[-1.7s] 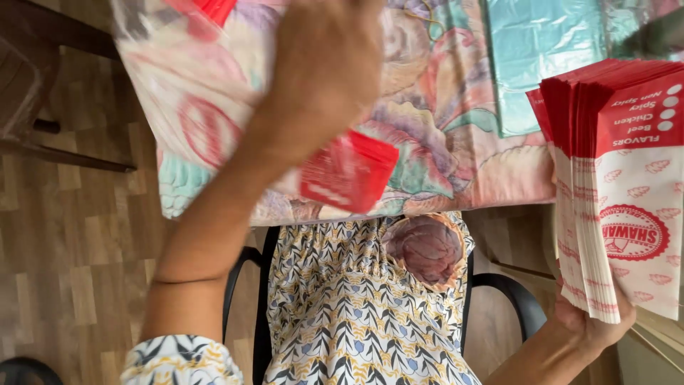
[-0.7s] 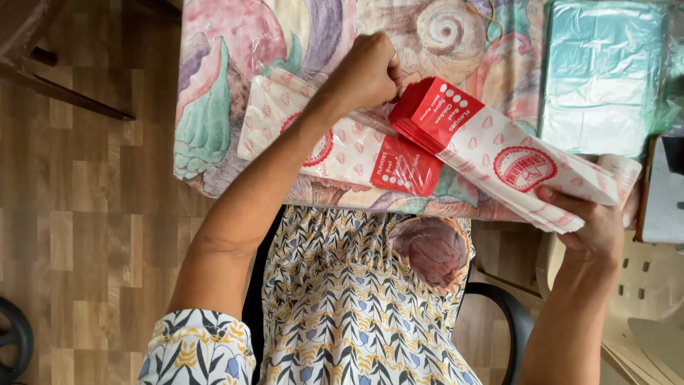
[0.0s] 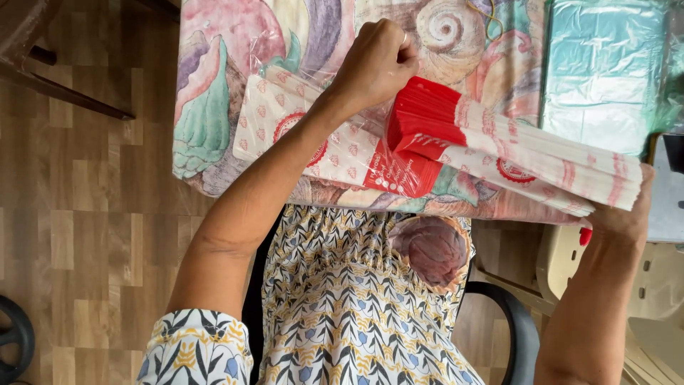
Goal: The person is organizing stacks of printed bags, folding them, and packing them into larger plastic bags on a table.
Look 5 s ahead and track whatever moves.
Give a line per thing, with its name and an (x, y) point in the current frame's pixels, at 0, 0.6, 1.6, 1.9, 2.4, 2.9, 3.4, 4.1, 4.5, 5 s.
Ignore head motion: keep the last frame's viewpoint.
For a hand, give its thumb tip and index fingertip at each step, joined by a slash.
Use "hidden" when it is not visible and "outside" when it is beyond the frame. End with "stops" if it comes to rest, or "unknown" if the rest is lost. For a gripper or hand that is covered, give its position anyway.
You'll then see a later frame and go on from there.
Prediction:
stack of red and white shawarma bags: (508, 150) (508, 136) (518, 133) (525, 136) (500, 122) (477, 117) (471, 114) (470, 114) (430, 100) (422, 93)
left hand: (408, 60)/(396, 80) (427, 43)/(454, 53) (410, 67)/(418, 89) (442, 52)/(438, 58) (480, 81)/(485, 62) (417, 51)/(410, 19) (417, 99)/(405, 49) (472, 110)/(463, 67) (489, 122)/(480, 61) (393, 81)/(371, 1)
right hand: (596, 176)/(624, 191) (549, 161)/(549, 141) (562, 154)/(580, 144) (581, 164)/(602, 170) (541, 148)/(552, 139) (514, 147)/(520, 123) (521, 144)/(517, 125) (504, 135)/(533, 151) (485, 131)/(513, 135) (485, 99)/(494, 126)

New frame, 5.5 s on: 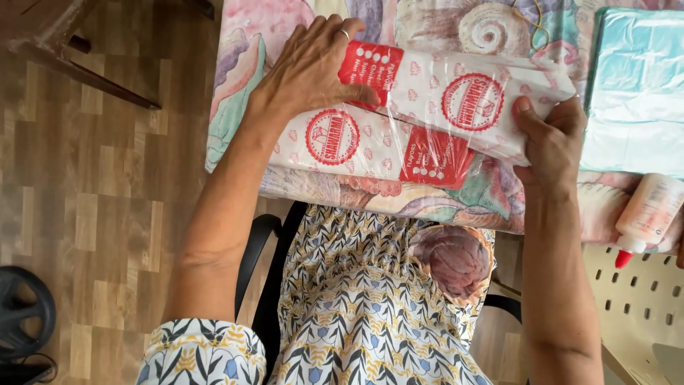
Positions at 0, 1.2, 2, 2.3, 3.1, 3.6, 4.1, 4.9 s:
stack of red and white shawarma bags: (454, 96) (449, 101) (444, 99) (423, 89) (417, 86) (415, 88) (408, 84) (406, 85)
left hand: (378, 107)/(357, 32) (352, 126)/(361, 44) (513, 173)/(499, 89) (522, 174)/(524, 93) (331, 53)/(321, 27) (315, 46)/(315, 48) (353, 57)/(341, 47) (410, 73)/(420, 30)
right hand: (516, 100)/(532, 97) (507, 107)/(505, 95) (505, 113)/(522, 137) (487, 118)/(509, 124) (474, 89)/(491, 105) (479, 92)/(504, 104) (473, 81)/(488, 81) (426, 130)/(445, 69)

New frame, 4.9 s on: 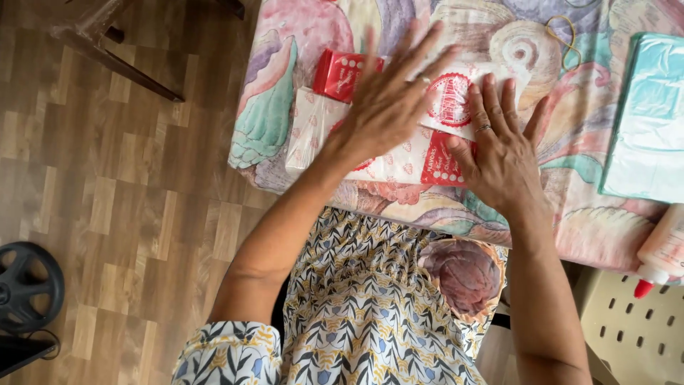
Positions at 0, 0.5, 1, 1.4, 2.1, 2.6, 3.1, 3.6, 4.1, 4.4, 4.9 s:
stack of red and white shawarma bags: (433, 96) (426, 94) (432, 94) (448, 95) (512, 73) (505, 74) (513, 134) (522, 131) (530, 147) (525, 155) (513, 155)
stack of red and white shawarma bags: (385, 155) (387, 148) (394, 149) (401, 153) (641, 106) (611, 147) (670, 121) (659, 133) (682, 159) (667, 170) (640, 168)
clear plastic bag: (406, 126) (407, 119) (414, 121) (430, 121) (570, 91) (543, 103) (581, 145) (582, 137) (592, 155) (586, 164) (573, 161)
left hand: (437, 84)/(451, 44) (380, 77)/(364, 26) (464, 112)/(443, 53) (485, 96)/(495, 60) (514, 100)/outside (564, 65)/outside (660, 84)/outside (600, 128)/(641, 38) (605, 106)/outside (626, 109)/outside (639, 143)/(681, 46)
right hand: (450, 142)/(474, 83) (445, 140)/(474, 83) (469, 193)/(505, 160) (472, 174)/(521, 154) (600, 121)/outside (515, 110)/outside (654, 68)/outside (666, 142)/outside outside (650, 159)/outside outside

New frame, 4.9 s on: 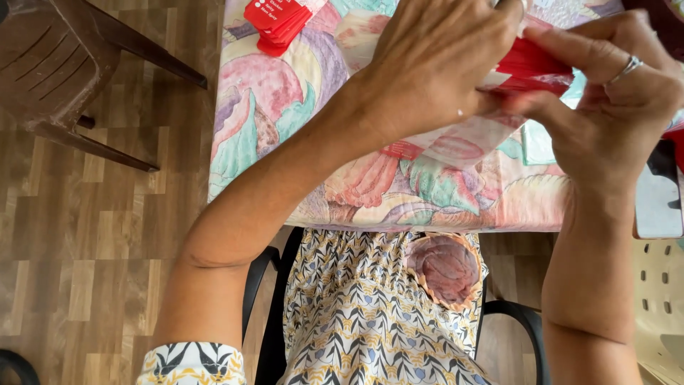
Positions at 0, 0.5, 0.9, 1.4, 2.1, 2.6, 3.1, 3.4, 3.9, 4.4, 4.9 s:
stack of red and white shawarma bags: (422, 134) (464, 56) (442, 109) (435, 57) (401, 178) (401, 179) (403, 178) (404, 166) (409, 81) (408, 94) (399, 104)
stack of red and white shawarma bags: (492, 118) (388, 97) (400, 137) (406, 95) (392, 124) (392, 126) (389, 131) (389, 127) (394, 130) (395, 151) (384, 155)
clear plastic bag: (462, 128) (424, 77) (421, 121) (420, 73) (398, 150) (396, 152) (394, 155) (396, 148) (403, 103) (402, 123) (394, 129)
right hand: (519, 103)/(552, 20) (517, 118)/(523, 94) (499, 143)/(540, 124) (503, 94)/(516, 91) (460, 189)/(456, 150) (473, 177)/(456, 154) (468, 184)/(457, 159) (460, 173)/(461, 147) (487, 76)/(483, 91) (484, 90)/(496, 96) (411, 190)/(421, 130)

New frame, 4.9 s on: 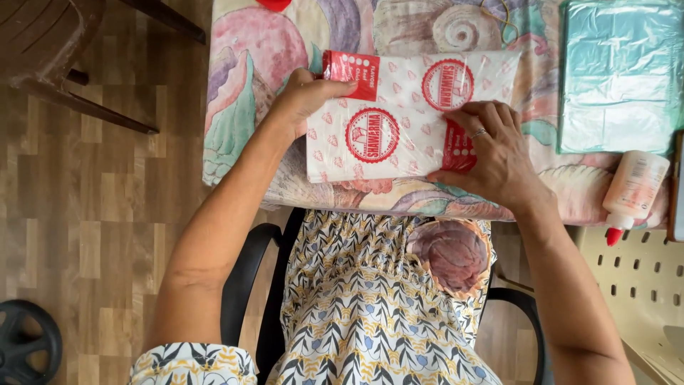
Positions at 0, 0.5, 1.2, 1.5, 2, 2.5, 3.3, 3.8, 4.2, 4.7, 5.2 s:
stack of red and white shawarma bags: (422, 80) (425, 84) (426, 86) (424, 86) (428, 85) (427, 84) (429, 94) (432, 91) (432, 92) stops
stack of red and white shawarma bags: (401, 139) (407, 144) (404, 148) (404, 145) (405, 146) (403, 147) (412, 156) stops
clear plastic bag: (414, 110) (417, 116) (417, 119) (416, 117) (419, 116) (417, 116) (421, 124) (426, 121) (424, 122) (426, 122) (428, 126)
left hand: (356, 91)/(350, 92) (399, 190)/(400, 110) (399, 188)/(404, 118) (400, 149)/(400, 103) (400, 139)/(388, 88) (400, 138)/(381, 84) (354, 101)/(320, 76) (349, 100)/(332, 73) (346, 99)/(335, 78) (341, 100)/(337, 78) (347, 98)/(342, 86)
right hand: (428, 181)/(446, 112) (444, 192)/(461, 110) (447, 195)/(472, 118) (460, 142)/(474, 96) (470, 143)/(484, 96) (463, 112)/(493, 67) (521, 98)/(532, 76) (482, 133)/(525, 99) (494, 130)/(523, 95) (404, 176)/(406, 126) (459, 172)/(495, 121)

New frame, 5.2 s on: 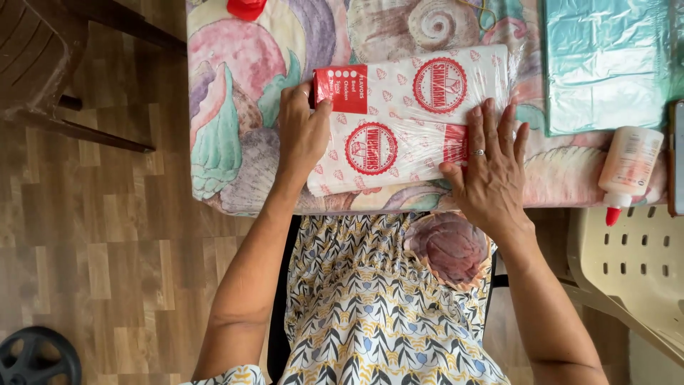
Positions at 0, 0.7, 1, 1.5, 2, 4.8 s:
stack of red and white shawarma bags: (414, 88) (420, 92) (420, 88) (412, 82) (412, 78) outside
stack of red and white shawarma bags: (401, 151) (411, 154) (416, 151) (414, 143) (416, 139) (462, 18)
clear plastic bag: (409, 120) (417, 123) (420, 119) (416, 112) (417, 107) (427, 4)
left hand: (326, 99)/(320, 87) (355, 90)/(332, 107) (345, 86)/(326, 92) (332, 85)/(326, 85) (320, 80)/(324, 98) outside
right hand: (444, 164)/(476, 108) (502, 135)/(513, 114) (508, 102)/(514, 98) (489, 117)/(537, 83) (490, 121)/(520, 99) outside

